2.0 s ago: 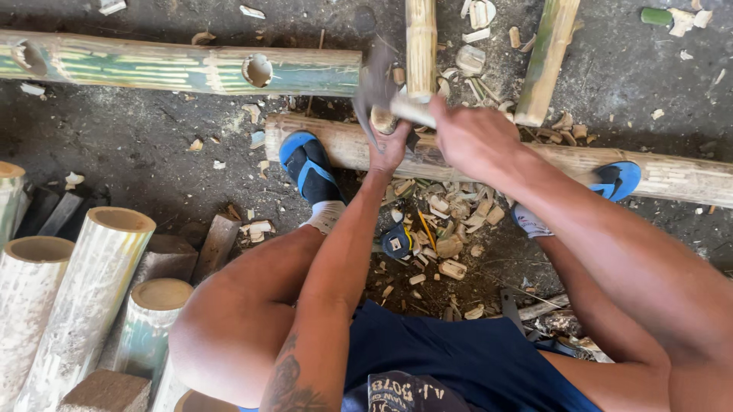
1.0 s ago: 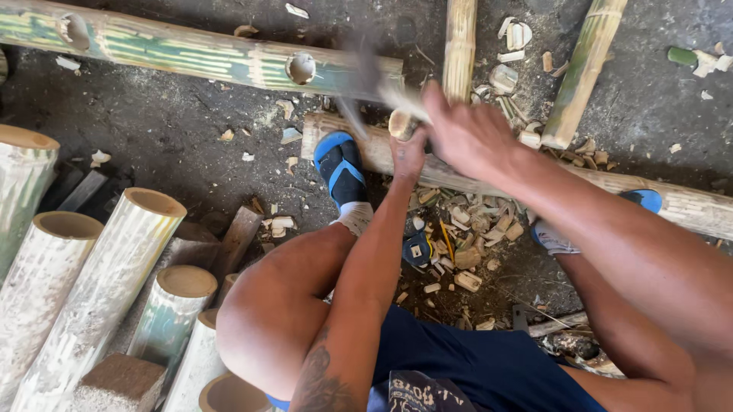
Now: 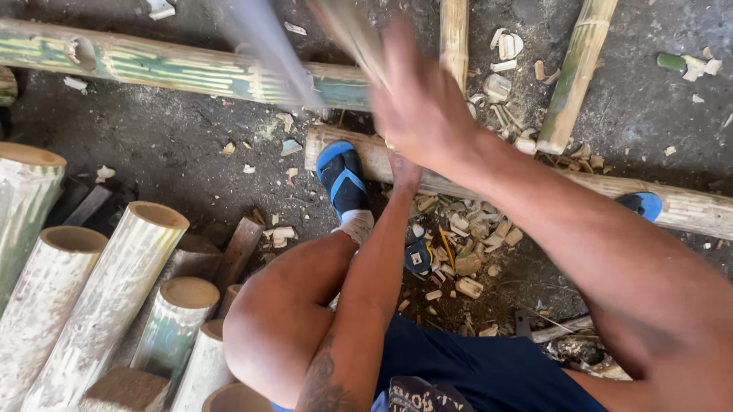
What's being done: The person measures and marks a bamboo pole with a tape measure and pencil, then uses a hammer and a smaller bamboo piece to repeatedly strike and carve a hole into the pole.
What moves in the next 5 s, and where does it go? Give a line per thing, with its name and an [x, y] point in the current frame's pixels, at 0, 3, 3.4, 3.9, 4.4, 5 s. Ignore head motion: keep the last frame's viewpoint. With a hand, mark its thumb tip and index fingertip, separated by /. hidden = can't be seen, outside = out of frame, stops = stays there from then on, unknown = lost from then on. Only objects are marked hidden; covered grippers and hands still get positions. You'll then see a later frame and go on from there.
claw hammer with wooden handle: [357, 40] [691, 213] [553, 205] [554, 202] [527, 203] [527, 201]
chisel with thick wooden handle: [393, 147] [522, 167] [521, 163] [524, 164] [448, 113] [409, 146]
left hand: [421, 136]/[414, 125] [521, 185]/[535, 153] [517, 187]/[532, 155] [515, 192]/[529, 170] [459, 110]/[453, 96] [420, 135]/[408, 129]
right hand: [407, 98]/[403, 70] [670, 218]/[670, 208] [549, 224]/[552, 215] [544, 221]/[547, 214] [517, 216]/[518, 215] [514, 223]/[515, 218]

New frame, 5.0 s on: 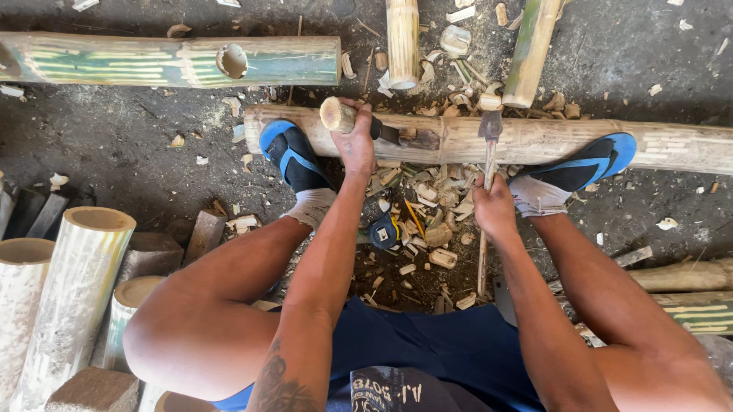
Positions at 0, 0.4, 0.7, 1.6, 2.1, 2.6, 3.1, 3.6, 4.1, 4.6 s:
claw hammer with wooden handle: [489, 167] [485, 170] [468, 115] [328, 123] [328, 122] [317, 125] [331, 129] [388, 119] [459, 163] [453, 172]
chisel with thick wooden handle: [357, 121] [361, 121] [363, 134] [360, 138] [356, 136] [359, 131] [364, 140] [368, 138] [354, 136] [409, 95]
left hand: [367, 108]/[354, 103] [377, 112]/[369, 105] [384, 123]/[377, 116] [380, 124]/[370, 113] [374, 126]/[366, 118] [382, 129]/[377, 120] [381, 135]/[370, 123] [385, 132]/[374, 125] [356, 115]/[353, 117] [433, 73]/[425, 78]
right hand: [477, 191]/[478, 186] [476, 190]/[476, 186] [476, 151]/[473, 125] [376, 127]/[364, 110] [369, 127]/[363, 110] [354, 132]/[354, 119] [368, 133]/[369, 130] [419, 150]/[417, 125] [450, 173]/[452, 175] [447, 179]/[446, 178]

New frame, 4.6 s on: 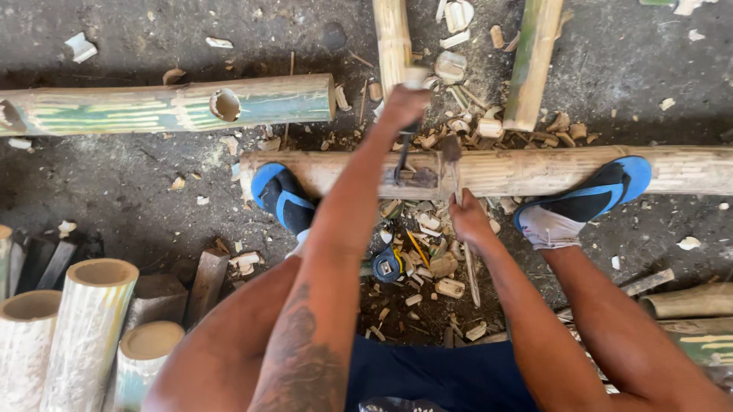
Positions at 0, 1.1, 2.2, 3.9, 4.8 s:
claw hammer with wooden handle: [458, 195] [481, 198] [539, 184] outside [643, 187]
chisel with thick wooden handle: [409, 120] [453, 119] [494, 144] [499, 144] [494, 150]
left hand: [431, 97]/[425, 102] [476, 126]/[471, 96] [501, 167]/[516, 130] [499, 168]/[509, 134] [496, 169]/[502, 132]
right hand: [452, 201]/[451, 200] [467, 216]/[468, 209] [539, 213]/[539, 203] [696, 191]/[691, 186] [613, 204]/[617, 198]

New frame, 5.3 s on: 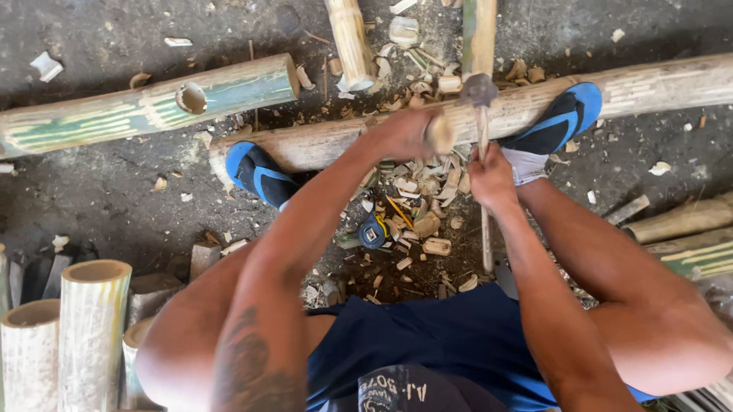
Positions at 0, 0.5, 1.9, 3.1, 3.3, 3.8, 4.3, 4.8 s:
claw hammer with wooden handle: [483, 140] [463, 151] [341, 96] [298, 89] [285, 77] [247, 39] [395, 99] [466, 159]
chisel with thick wooden handle: [425, 135] [325, 89] [329, 113] [323, 102] [321, 103] [316, 105] [331, 100] [408, 77]
left hand: [428, 157]/[438, 129] [326, 72]/[309, 55] [350, 99]/[339, 87] [345, 95]/[336, 84] [347, 101]/[325, 82] [340, 96]/[334, 84] [344, 83]/[341, 79] [426, 66]/[398, 44]
right hand: [478, 162]/[479, 157] [452, 173]/[453, 170] [379, 111]/[376, 95] [337, 96]/[323, 78] [265, 63]/[246, 33] [314, 76]/[300, 38] [406, 126]/[409, 113] [457, 175]/[457, 172]

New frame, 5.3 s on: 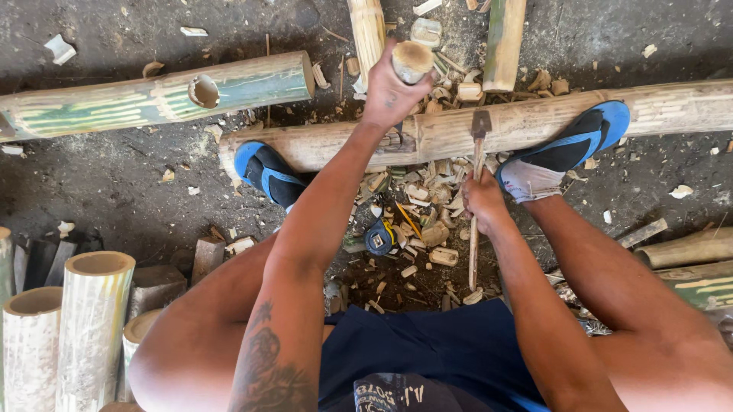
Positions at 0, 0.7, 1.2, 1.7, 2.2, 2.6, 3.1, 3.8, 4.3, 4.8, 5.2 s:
claw hammer with wooden handle: [478, 167] [536, 127] [571, 121] [619, 118] [574, 105] [466, 167] [464, 167] [459, 167] [437, 142] [325, 122] [329, 122]
chisel with thick wooden handle: [407, 78] [416, 99] [447, 99] [456, 101] [454, 104] [410, 133] [330, 108] [338, 137] [350, 138] [344, 139] [338, 134]
left hand: [434, 73]/[415, 52] [441, 105]/[432, 77] [466, 119]/[467, 81] [463, 124]/[462, 79] [462, 129]/[467, 86] [423, 145]/[424, 104] [318, 85]/[288, 66] [355, 125]/[329, 116] [373, 128]/[350, 117] [367, 127]/[347, 119] [361, 125]/[348, 120]
right hand: [465, 183]/[467, 179] [515, 152]/[519, 142] [560, 152]/[563, 137] [614, 130]/[600, 122] [545, 148]/[550, 130] [459, 182]/[463, 173] [459, 186]/[459, 183] [456, 188]/[455, 184] [445, 168]/[446, 156] [378, 147]/[375, 125] [371, 136]/[364, 114]

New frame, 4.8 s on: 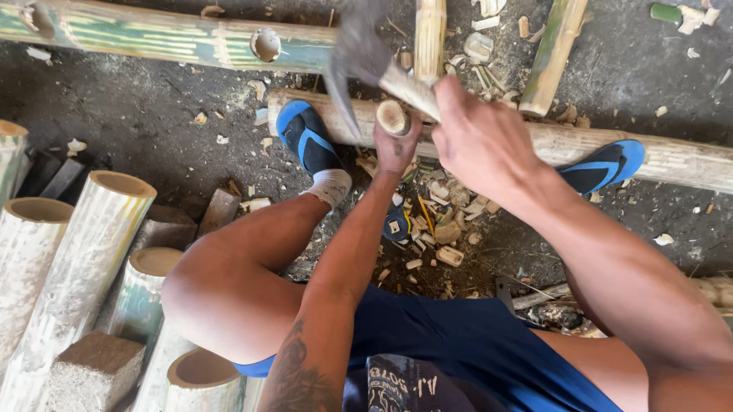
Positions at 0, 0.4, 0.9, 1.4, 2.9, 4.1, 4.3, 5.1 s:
claw hammer with wooden handle: [412, 92] [410, 94] [396, 101] [422, 108] [477, 141] [608, 170] [568, 169] [724, 205]
chisel with thick wooden handle: [394, 122] [390, 116] [387, 116] [388, 114] [388, 107] [495, 121] [499, 129] [497, 141]
left hand: [419, 116]/[402, 104] [414, 113]/[403, 105] [414, 109]/[401, 99] [409, 112]/[395, 97] [402, 100]/[394, 89] [502, 145]/[518, 97] [501, 156]/[522, 107] [493, 160]/[516, 114]
right hand: [456, 126]/[458, 105] [449, 115]/[445, 95] [435, 123]/[433, 103] [451, 139]/[447, 113] [472, 155]/[484, 123] [575, 181]/[587, 165] [549, 185]/[561, 174] [661, 180]/[662, 174]

